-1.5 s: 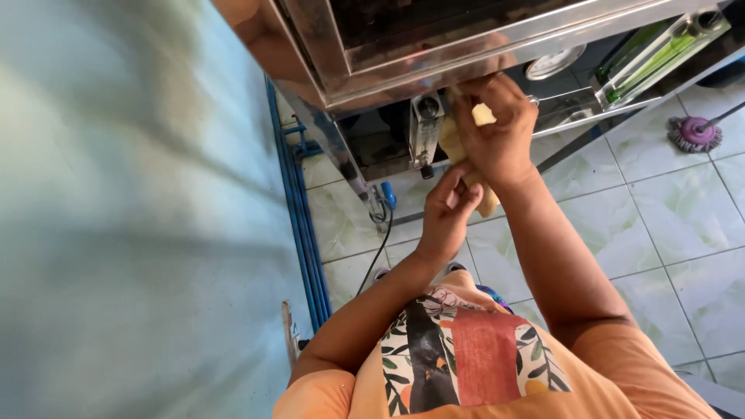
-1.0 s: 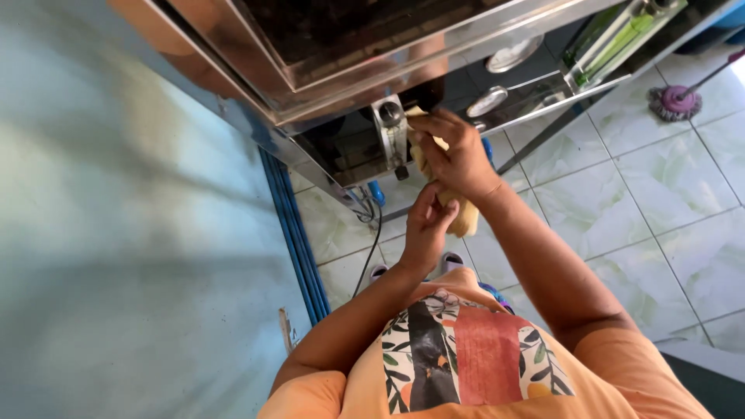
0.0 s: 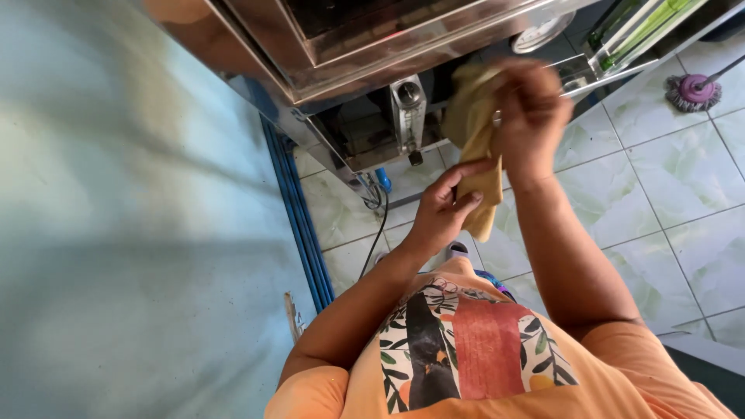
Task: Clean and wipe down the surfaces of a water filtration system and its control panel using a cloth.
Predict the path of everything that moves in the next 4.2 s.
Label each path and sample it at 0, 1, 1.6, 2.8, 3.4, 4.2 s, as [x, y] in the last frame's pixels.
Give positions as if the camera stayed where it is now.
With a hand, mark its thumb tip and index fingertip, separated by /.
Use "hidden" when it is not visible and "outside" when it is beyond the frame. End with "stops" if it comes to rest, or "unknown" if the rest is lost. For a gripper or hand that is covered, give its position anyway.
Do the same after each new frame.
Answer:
yellow cleaning cloth: [477, 142] [479, 125] [399, 156] [438, 139] [441, 127] [418, 151]
left hand: [481, 195]/[487, 164] [451, 142]/[452, 91] [379, 187]/[387, 149] [439, 196]/[440, 157] [443, 199]/[455, 162] [423, 197]/[424, 167]
right hand: [503, 88]/[500, 72] [504, 75]/[518, 27] [409, 138]/[409, 95] [433, 146]/[453, 115] [459, 137]/[472, 95] [410, 160]/[425, 137]

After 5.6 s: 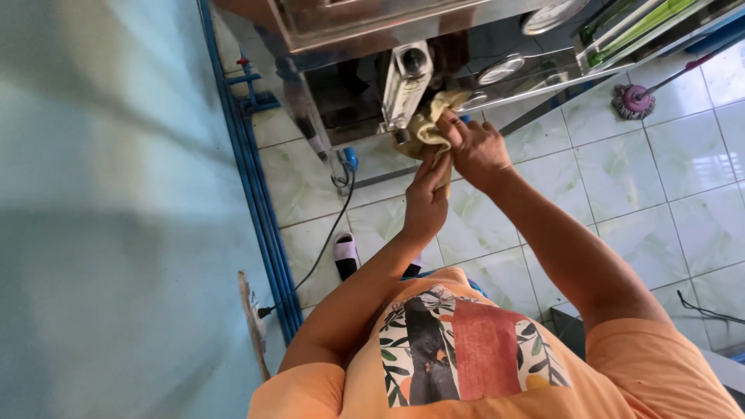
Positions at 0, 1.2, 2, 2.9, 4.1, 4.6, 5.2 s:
yellow cleaning cloth: [431, 126] [451, 128] [485, 124] [444, 132] [397, 172] [369, 151] [364, 155]
left hand: [442, 180]/[448, 153] [456, 180]/[470, 149] [480, 181]/[501, 150] [413, 203]/[437, 171] [367, 238]/[397, 219] [365, 234]/[388, 205] [358, 220]/[373, 191]
right hand: [452, 148]/[443, 118] [469, 147]/[468, 124] [506, 152]/[501, 115] [430, 170]/[444, 132] [394, 189]/[401, 175] [384, 153]/[387, 142] [370, 140]/[377, 125]

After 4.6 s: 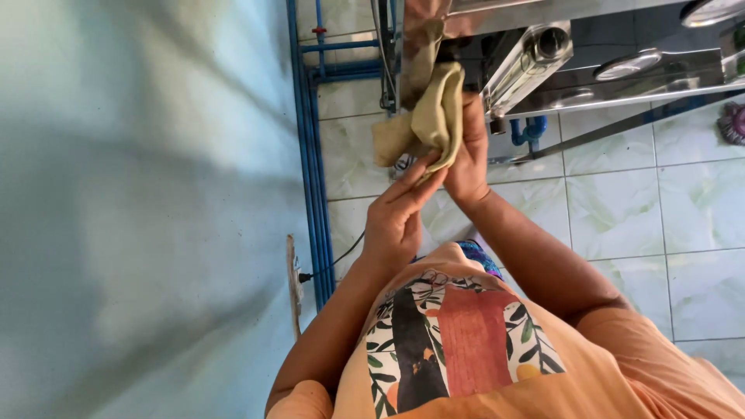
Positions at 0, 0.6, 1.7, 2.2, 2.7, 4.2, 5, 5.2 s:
yellow cleaning cloth: [428, 116] [426, 116] [414, 49] [417, 101] [451, 120] [550, 136] [526, 122] [512, 114]
left hand: [415, 199]/[444, 169] [414, 181]/[435, 149] [397, 125]/[406, 86] [407, 145]/[416, 118] [443, 157]/[444, 124] [524, 189]/[547, 144] [473, 166]/[502, 128] [454, 163]/[485, 124]
right hand: [441, 122]/[445, 110] [432, 104]/[440, 88] [411, 85]/[431, 45] [416, 121]/[420, 119] [474, 148]/[457, 126] [580, 146]/[572, 128] [539, 115]/[567, 110] [515, 117]/[538, 117]

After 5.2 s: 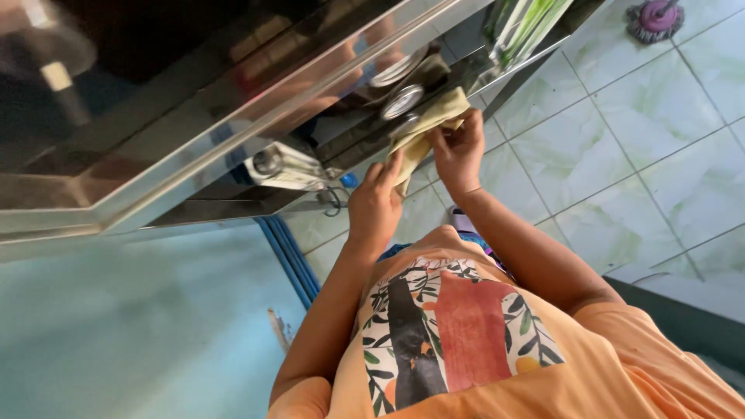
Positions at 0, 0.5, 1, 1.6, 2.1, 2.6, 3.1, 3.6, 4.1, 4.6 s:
yellow cleaning cloth: [425, 126] [458, 134] [465, 40] [498, 24] [483, 55] [473, 57] [510, 5] [478, 74] [440, 78] [420, 135]
left hand: [389, 188]/[398, 146] [443, 198]/[458, 161] [485, 121]/[455, 64] [475, 92]/[474, 42] [476, 104]/[475, 68] [469, 123]/[468, 84] [495, 93]/[501, 33] [469, 133]/[466, 87] [436, 144]/[446, 115] [429, 164]/[446, 158]
right hand: [433, 125]/[452, 118] [466, 133]/[468, 118] [471, 38]/[478, 6] [478, 46]/[499, 19] [513, 26]/[514, 0] [489, 48]/[486, 36] outside [500, 52]/[526, 32] [456, 57]/[481, 22] [418, 147]/[409, 126]

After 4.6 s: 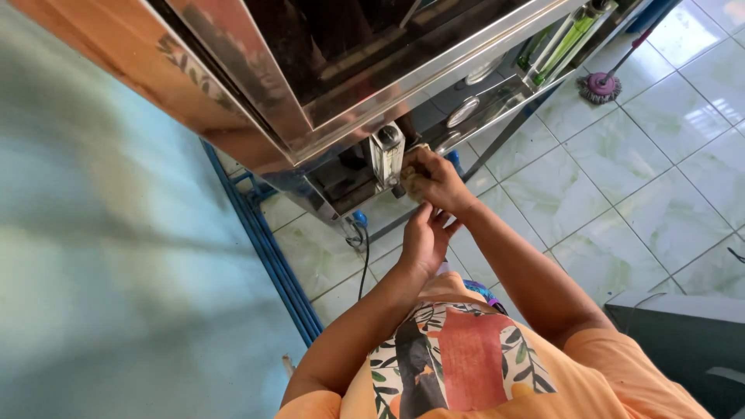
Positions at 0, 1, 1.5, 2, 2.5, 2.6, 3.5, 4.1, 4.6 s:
yellow cleaning cloth: [416, 175] [454, 153] [410, 201] [449, 168] [489, 127] [463, 139] [445, 156] [372, 193] [384, 205]
left hand: [427, 199]/[442, 192] [468, 189]/[470, 162] [399, 186]/[402, 161] [444, 177]/[452, 164] [478, 200]/[461, 151] [462, 199]/[451, 157] [439, 222]/[436, 168] [362, 238]/[377, 217] [365, 237]/[383, 219]
right hand: [415, 186]/[405, 168] [466, 118]/[469, 97] [392, 132]/[377, 121] [473, 124]/[467, 108] [509, 101]/[527, 66] [478, 109]/[492, 73] [460, 109]/[460, 78] [382, 179]/[366, 145] [404, 194]/[391, 172]

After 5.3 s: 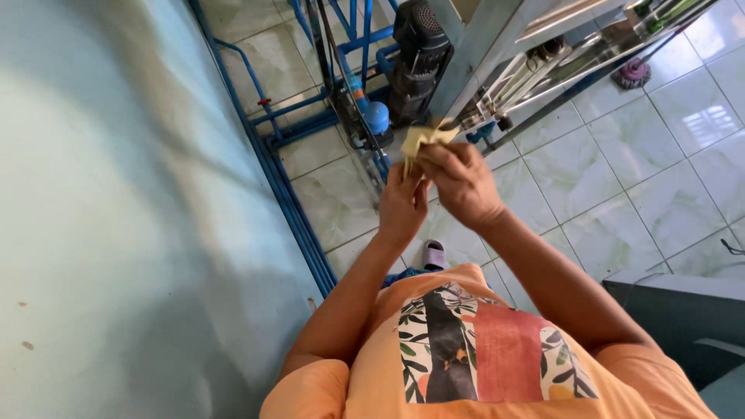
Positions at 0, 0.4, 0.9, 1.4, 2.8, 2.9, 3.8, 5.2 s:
yellow cleaning cloth: [421, 142] [466, 129] [450, 142] [458, 126] [514, 143] [520, 80] [524, 112] [534, 159]
left hand: [426, 179]/[425, 165] [463, 180]/[456, 147] [453, 197]/[446, 167] [446, 186]/[447, 148] [489, 198]/[502, 165] [484, 197]/[492, 174] [489, 172]/[493, 156] [524, 184]/[521, 169]
right hand: [429, 168]/[422, 158] [485, 139]/[474, 107] [453, 154]/[451, 121] [473, 125]/[493, 86] [530, 143]/[527, 116] [489, 138]/[482, 108] [509, 126]/[509, 89] [556, 144]/[543, 124]

